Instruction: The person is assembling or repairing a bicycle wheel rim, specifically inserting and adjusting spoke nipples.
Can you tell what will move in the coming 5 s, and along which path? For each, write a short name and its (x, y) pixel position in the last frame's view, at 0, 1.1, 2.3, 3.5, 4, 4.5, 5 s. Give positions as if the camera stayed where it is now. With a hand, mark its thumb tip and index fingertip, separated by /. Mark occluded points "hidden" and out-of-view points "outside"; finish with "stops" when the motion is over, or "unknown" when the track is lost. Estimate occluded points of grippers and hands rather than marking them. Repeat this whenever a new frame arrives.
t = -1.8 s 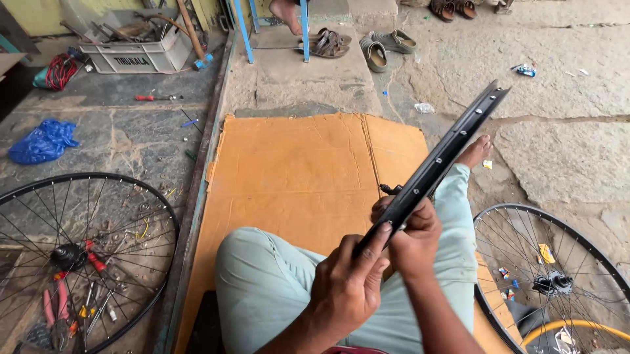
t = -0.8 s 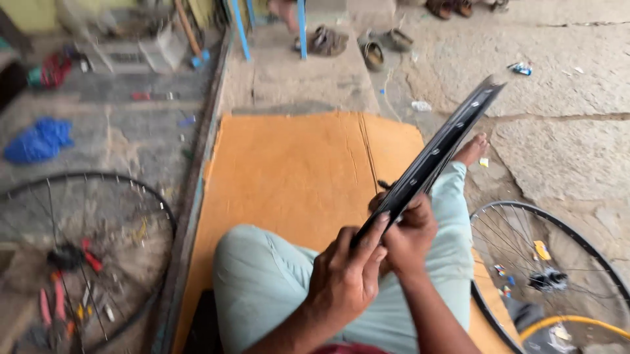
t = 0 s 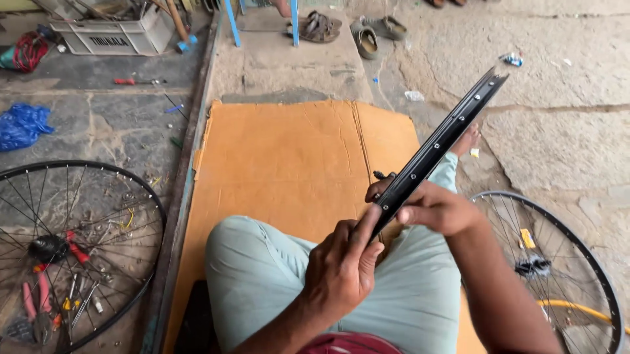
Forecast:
black spoked bicycle wheel: (425, 157) (432, 170) (434, 160) (413, 167) (411, 161) (425, 164) (422, 152)
small silver spoke wrench: hidden (394, 204) hidden (381, 232) (384, 235) (386, 237) (373, 219)
left hand: (382, 244)/(372, 206) (392, 255)/(370, 209) (370, 233)/(370, 208) (375, 243)/(347, 205) (371, 241)/(364, 216) (375, 249)/(374, 226) (364, 230)/(362, 209)
right hand: (400, 227)/(381, 216) (415, 236)/(386, 219) (384, 204)/(364, 206) (361, 228)/(369, 207) (364, 242)/(354, 220) (367, 228)/(380, 221) (376, 223)/(390, 197)

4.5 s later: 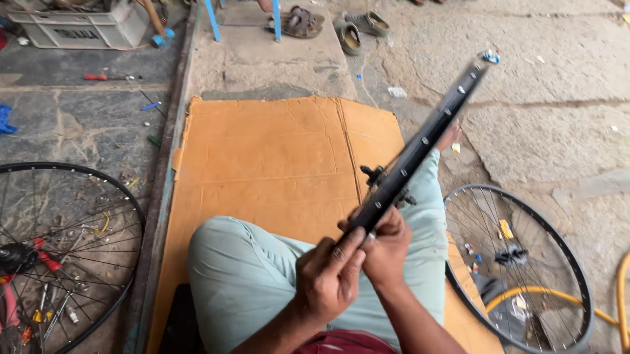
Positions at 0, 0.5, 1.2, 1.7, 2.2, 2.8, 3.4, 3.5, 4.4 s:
black spoked bicycle wheel: (408, 162) (405, 150) (404, 151) (403, 154) (429, 165) (415, 173) (426, 146) (424, 145) (425, 151)
small silver spoke wrench: (371, 236) (358, 219) (366, 220) (369, 222) (372, 223) (393, 193) (412, 164) (423, 181) (385, 198)
left hand: (361, 249)/(359, 227) (349, 230)/(346, 209) (355, 232)/(353, 211) (353, 246)/(351, 225) (358, 231)/(358, 212) (368, 246)/(343, 216) (337, 217)/(352, 189) (335, 211)/(353, 180) (350, 220)/(368, 188)
right hand: (352, 227)/(365, 220) (361, 223)/(374, 196) (359, 236)/(348, 220) (372, 233)/(355, 236) (346, 223)/(345, 210) (369, 250)/(361, 223) (408, 176)/(404, 167) (420, 188)/(423, 178) (381, 210)/(379, 182)

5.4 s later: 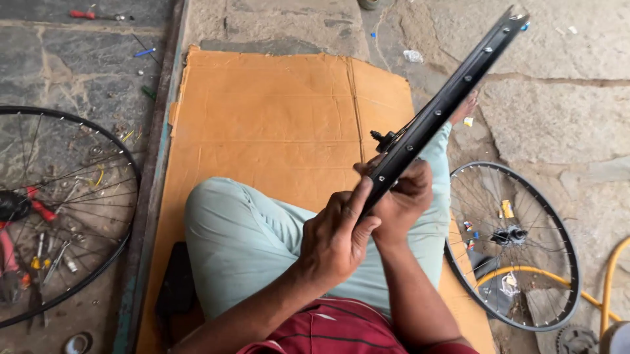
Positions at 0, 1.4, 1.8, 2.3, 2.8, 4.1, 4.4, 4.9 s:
black spoked bicycle wheel: (433, 118) (416, 117) (413, 116) (422, 133) (414, 133) (422, 116) (432, 115) (435, 106)
small silver spoke wrench: (394, 184) (382, 171) (370, 170) hidden hidden (402, 120) (399, 136) (421, 132)
left hand: (378, 221)/(364, 178) (364, 200)/(333, 156) (348, 201)/(340, 164) (366, 227)/(345, 184) (374, 239)/(355, 200) (346, 186)/(362, 146) (330, 182)/(362, 141) (343, 194)/(373, 154)
right hand: (361, 168)/(375, 164) (365, 153)/(380, 152) (374, 172)/(348, 159) (366, 192)/(376, 174) (362, 196)/(362, 168) (399, 122)/(397, 110) (401, 140)/(406, 130) (415, 133)/(415, 125)

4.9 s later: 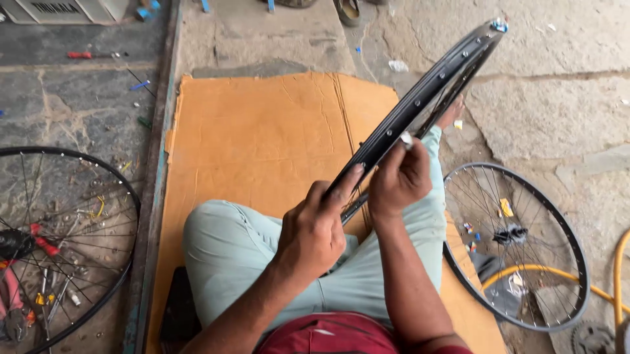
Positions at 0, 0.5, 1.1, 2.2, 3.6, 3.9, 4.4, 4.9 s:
black spoked bicycle wheel: (413, 116) (411, 125) (417, 113) (401, 144) (403, 158) (403, 153) (408, 158) (417, 159)
small silver spoke wrench: (407, 140) (366, 170) (367, 182) (377, 202) (390, 193) (383, 190) (389, 188) (405, 193)
left hand: (332, 206)/(356, 166) (348, 203)/(349, 167) (354, 214)/(353, 176) (358, 239)/(356, 204) (382, 250)/(354, 205) (381, 244)/(353, 202) (383, 242)/(362, 197) (392, 245)/(369, 202)
right hand: (401, 141)/(400, 133) (370, 161)/(362, 159) (334, 175)/(343, 163) (359, 196)/(359, 175) (407, 221)/(396, 205) (379, 191)/(392, 188) (419, 201)/(392, 189) (404, 189)/(403, 182)

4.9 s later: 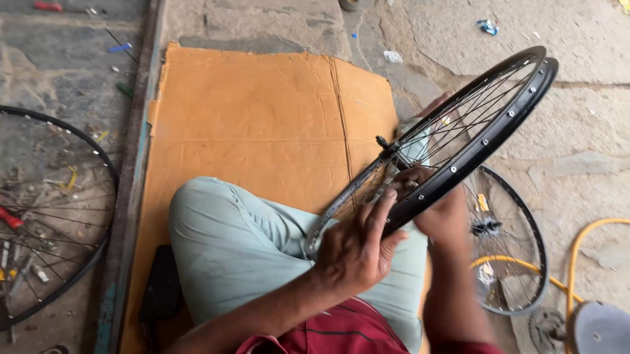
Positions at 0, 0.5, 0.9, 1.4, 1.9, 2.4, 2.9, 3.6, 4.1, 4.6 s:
black spoked bicycle wheel: (433, 149) (424, 145) (441, 137) (426, 120) (403, 136) (413, 136) (386, 158) (389, 167) (377, 152) (412, 151)
small silver spoke wrench: (411, 184) (405, 182) (398, 167) (390, 150) (356, 153) (382, 163) (373, 154) (375, 167) hidden hidden
left hand: (405, 234)/(388, 188) (405, 230)/(384, 185) (389, 227)/(384, 182) (330, 176)/(357, 144) (339, 174)/(342, 145) (366, 182)/(369, 154) (335, 207)/(337, 216) (358, 202)/(364, 194) (322, 162)/(332, 131) (366, 205)/(370, 178)
right hand: (411, 180)/(409, 173) (398, 185)/(408, 179) (421, 190)/(419, 165) (391, 167)/(394, 155) (363, 152)/(355, 144) (354, 144)/(362, 138) (395, 183)/(377, 169) (402, 195)/(382, 172) (367, 176)/(366, 159) (393, 171)/(381, 144)

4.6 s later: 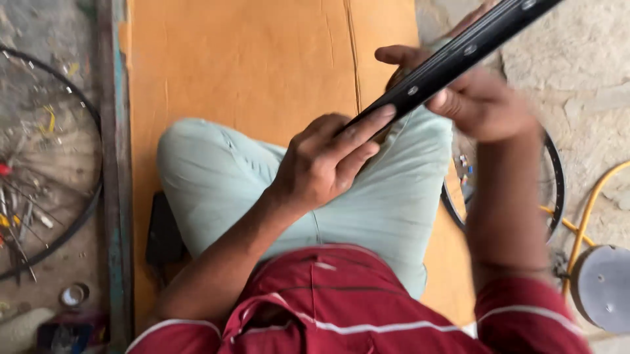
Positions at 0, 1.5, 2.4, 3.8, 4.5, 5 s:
black spoked bicycle wheel: (443, 67) (479, 49) (452, 65) (473, 86) (471, 80) (465, 75)
small silver spoke wrench: hidden hidden hidden hidden (436, 112) (428, 95)
left hand: (376, 144)/(383, 108) (386, 166)/(390, 133) (396, 20)/(428, 9) (432, 100)/(459, 98) (440, 54)/(459, 92) (377, 73)/(408, 49)
right hand: (414, 98)/(400, 59) (381, 97)/(400, 80) (436, 29)/(465, 49) (449, 131)/(450, 98) (429, 124)/(439, 113) (443, 102)/(456, 82)

